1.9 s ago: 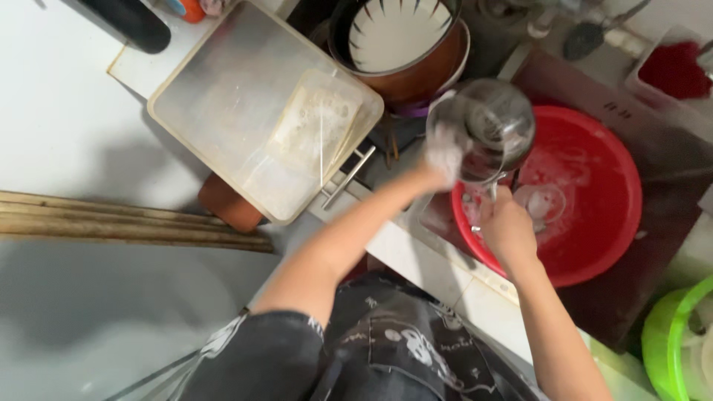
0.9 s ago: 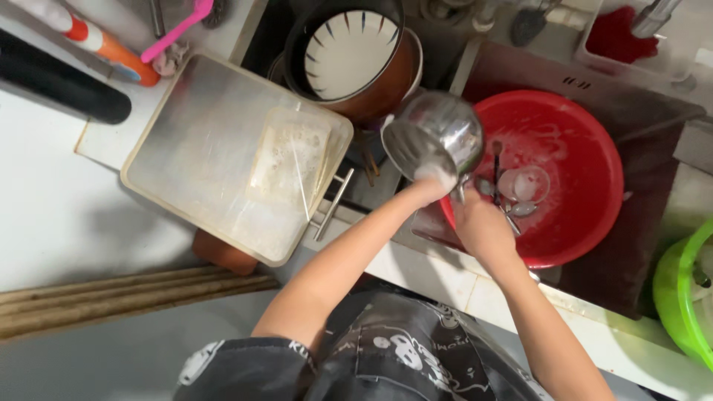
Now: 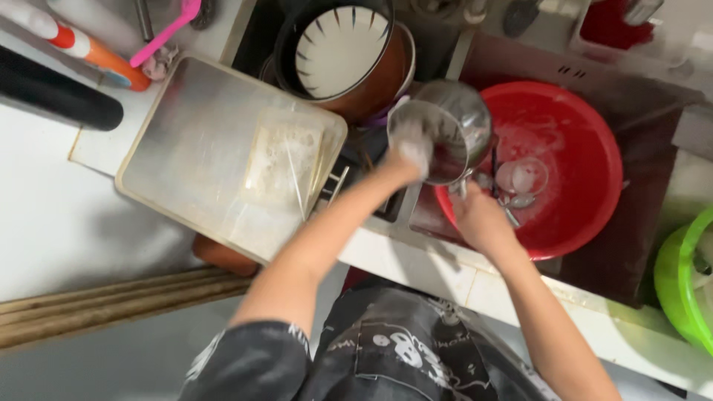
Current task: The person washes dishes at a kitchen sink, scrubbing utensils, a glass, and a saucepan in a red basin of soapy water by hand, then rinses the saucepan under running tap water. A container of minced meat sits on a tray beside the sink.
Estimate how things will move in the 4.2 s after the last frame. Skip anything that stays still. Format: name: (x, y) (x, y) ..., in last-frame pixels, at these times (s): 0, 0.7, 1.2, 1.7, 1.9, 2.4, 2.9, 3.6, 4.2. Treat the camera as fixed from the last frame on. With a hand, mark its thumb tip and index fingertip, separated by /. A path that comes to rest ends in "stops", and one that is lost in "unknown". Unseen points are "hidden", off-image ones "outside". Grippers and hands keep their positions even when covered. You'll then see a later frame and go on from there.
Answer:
steel saucepan: (441, 131) (444, 137) (450, 132) (456, 137) (450, 136) (446, 139) (436, 142) (414, 136) (408, 139)
red mesh scrubber: (421, 143) (425, 148) (426, 117) hidden hidden hidden (445, 122) (397, 146) (428, 127)
left hand: (429, 136)/(429, 127) (439, 151)/(438, 138) (440, 116)/(430, 118) (435, 106)/(445, 96) (437, 141)/(438, 129) (459, 164)/(463, 158) (441, 138)/(443, 133) (430, 158)/(429, 155) (403, 108)/(418, 118)
right hand: (454, 199)/(464, 188) (454, 207)/(462, 207) (452, 200)/(456, 198) (459, 203)/(457, 196) (457, 202)/(456, 195) (452, 205)/(452, 199) (455, 196)/(460, 183) (435, 193)/(442, 184) (434, 197)/(440, 187)

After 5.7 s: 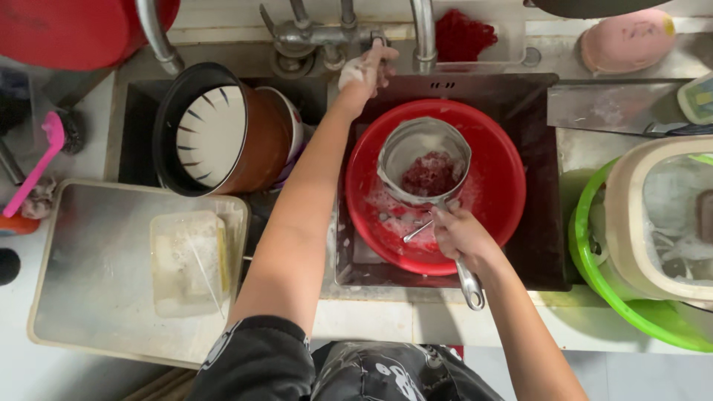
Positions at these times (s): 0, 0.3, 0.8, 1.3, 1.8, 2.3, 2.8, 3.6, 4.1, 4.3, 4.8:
steel saucepan: (424, 160) (417, 147) (416, 147) (405, 163) (335, 185) (328, 180) (326, 195) (307, 175) (311, 148) (315, 145) (302, 126)
red mesh scrubber: (429, 175) (429, 175) (429, 175) (429, 175) (337, 178) (328, 177) (308, 216) (315, 201) (318, 172) (309, 183) (299, 187)
metal tap lever: (378, 41) (378, 44) (392, 31) (382, 19) stops
left hand: (378, 43)/(392, 59) (378, 48)/(396, 71) (380, 15)/(398, 19) (422, 151)/(430, 148) (369, 170)/(367, 165) (360, 171)/(357, 159) (341, 197)/(326, 200) (340, 192)/(334, 188) (342, 177)/(335, 157) (343, 159)/(336, 157) (301, 154)/(300, 151)
right hand: (434, 210)/(441, 222) (430, 200)/(426, 205) (433, 202)/(426, 206) (422, 217)/(423, 225) (369, 230)/(376, 239) (368, 216)/(375, 207) (365, 221)/(371, 209) (345, 198)/(362, 214) (359, 177)/(373, 173) (365, 177)/(376, 168) (370, 168)/(372, 153)

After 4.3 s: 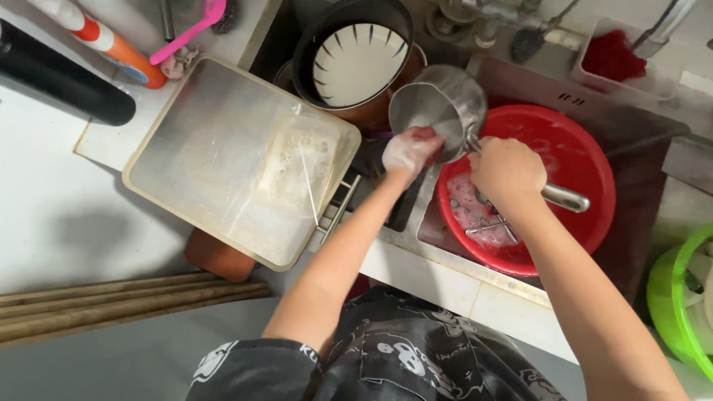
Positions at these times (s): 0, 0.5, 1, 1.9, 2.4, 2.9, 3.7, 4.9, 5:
steel saucepan: (438, 111) (442, 88) (432, 100) (457, 125) (435, 151) (434, 151) (428, 155) stops
red mesh scrubber: (424, 143) (404, 146) (408, 148) (382, 111) (444, 155) stops
clear plastic soap tub: (299, 163) (299, 163) (299, 163) (299, 163) (299, 163) (302, 162) (456, 86) (286, 164) (286, 164)
left hand: (440, 139)/(433, 136) (400, 121)/(398, 119) (416, 125)/(415, 132) (394, 85)/(390, 115) (449, 124)/(450, 113) (281, 165)/(280, 158) (413, 89)/(418, 73) (283, 146)/(279, 129) (334, 127)/(343, 118)
right hand: (474, 158)/(485, 154) (490, 149)/(497, 136) (494, 151)/(495, 141) (484, 186)/(493, 175) (465, 200)/(468, 196) (467, 200)/(469, 197) (458, 196)/(461, 196) stops

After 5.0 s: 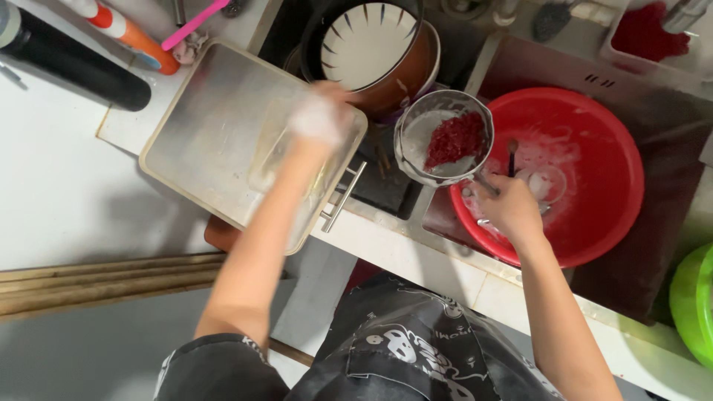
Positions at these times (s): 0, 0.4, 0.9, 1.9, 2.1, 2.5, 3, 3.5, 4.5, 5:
steel saucepan: (443, 137) (436, 139) (434, 141) (459, 95) (495, 106) (478, 123) (464, 127) (452, 142) (446, 152) (444, 152)
red mesh scrubber: (456, 138) (418, 117) (416, 110) (507, 73) (504, 154) (455, 96) (473, 105) (463, 135) (455, 177) (437, 192)
left hand: (345, 112)/(355, 101) (424, 125)/(419, 114) (430, 133)/(417, 122) (519, 59)/(507, 65) (503, 163)/(528, 146) (465, 116)/(472, 104) (478, 107)/(486, 111) (451, 153)/(472, 141) (437, 108)/(438, 106) (465, 186)/(431, 186)
right hand: (474, 186)/(479, 180) (466, 189)/(470, 177) (468, 184)/(469, 172) (512, 155)/(525, 142) (539, 162)/(552, 154) (519, 172)/(531, 155) (506, 176)/(516, 161) (498, 190)/(507, 174) (488, 202)/(499, 188) (484, 197)/(492, 185)

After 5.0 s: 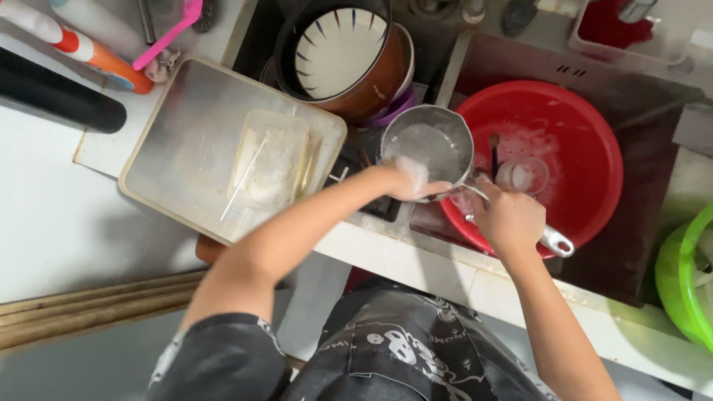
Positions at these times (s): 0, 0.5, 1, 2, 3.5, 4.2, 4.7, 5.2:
steel saucepan: (427, 151) (472, 121) (481, 150) (510, 165) (488, 149) stops
red mesh scrubber: (423, 192) (455, 96) (458, 135) (460, 178) (291, 143) (271, 166) stops
left hand: (451, 184)/(418, 186) (463, 117)/(452, 91) (461, 117)/(478, 119) (478, 181)/(466, 158) (299, 147)/(282, 123) (485, 66)/(480, 38) outside (529, 111)/(526, 131)
right hand: (470, 194)/(477, 181) (492, 182)/(486, 183) (505, 226)/(501, 239) (499, 213)/(494, 224) (471, 181)/(462, 183) (493, 229)/(494, 230) (538, 260)/(529, 254) (525, 232)/(519, 228)

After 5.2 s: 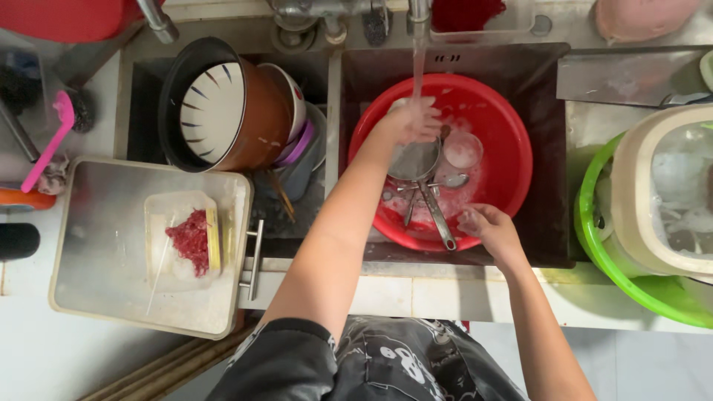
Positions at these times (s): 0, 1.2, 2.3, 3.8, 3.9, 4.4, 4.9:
steel saucepan: (411, 156) (411, 156) (407, 149) (430, 123) (433, 124) (417, 149) (410, 149)
left hand: (438, 95)/(445, 113) (375, 109)/(383, 113) (417, 105)/(409, 118) (419, 69)/(418, 65) (433, 62)/(430, 64) (407, 135)/(371, 130) (376, 145)/(371, 127)
right hand: (470, 212)/(465, 209) (400, 71)/(388, 72) (428, 170)/(426, 182) (454, 156)/(457, 179) (454, 158)/(458, 181) (432, 190)/(438, 205) (432, 191)/(431, 202)

